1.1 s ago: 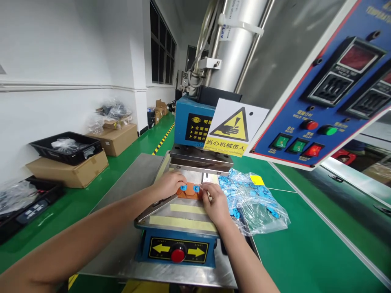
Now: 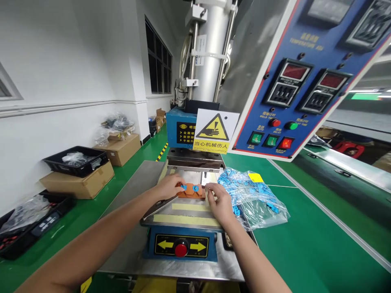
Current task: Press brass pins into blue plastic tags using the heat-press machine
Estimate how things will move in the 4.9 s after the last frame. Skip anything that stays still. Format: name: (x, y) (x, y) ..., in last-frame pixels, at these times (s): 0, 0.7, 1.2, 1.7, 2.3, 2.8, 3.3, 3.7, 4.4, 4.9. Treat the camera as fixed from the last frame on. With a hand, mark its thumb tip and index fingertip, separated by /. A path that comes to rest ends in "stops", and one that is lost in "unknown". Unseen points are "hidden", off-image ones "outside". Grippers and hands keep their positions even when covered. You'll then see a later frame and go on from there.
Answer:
small brass pin: hidden hidden hidden hidden (238, 230) (238, 218) (198, 184) (197, 185) hidden hidden
small brass pin: hidden hidden hidden hidden (233, 249) (220, 245) (185, 238) (172, 219) hidden hidden
left hand: (183, 188)/(186, 185) (232, 236)/(237, 237) (232, 234)/(239, 235) (242, 251)/(247, 257) (230, 252)/(231, 250) (216, 247)/(219, 248) (180, 237)/(183, 238) (166, 222)/(171, 220) (180, 187)/(184, 190) (184, 186)/(185, 190)
right hand: (210, 191)/(204, 188) (240, 236)/(238, 240) (241, 234)/(240, 239) (239, 235)/(239, 240) (240, 232)/(238, 235) (241, 219)/(240, 220) (200, 184)/(197, 187) (199, 183)/(197, 187) (204, 192)/(197, 189) (204, 196)/(198, 192)

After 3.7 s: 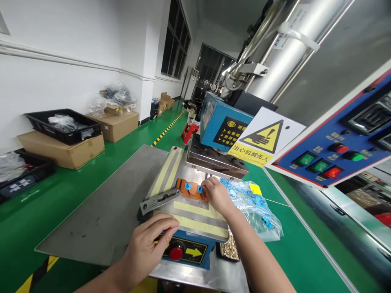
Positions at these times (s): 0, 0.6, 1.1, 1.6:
left hand: (172, 226)/(179, 226) (187, 186)/(190, 191) stops
right hand: (206, 185)/(202, 189) (211, 197)/(204, 192) (211, 202)/(205, 196) (212, 203)/(206, 197)

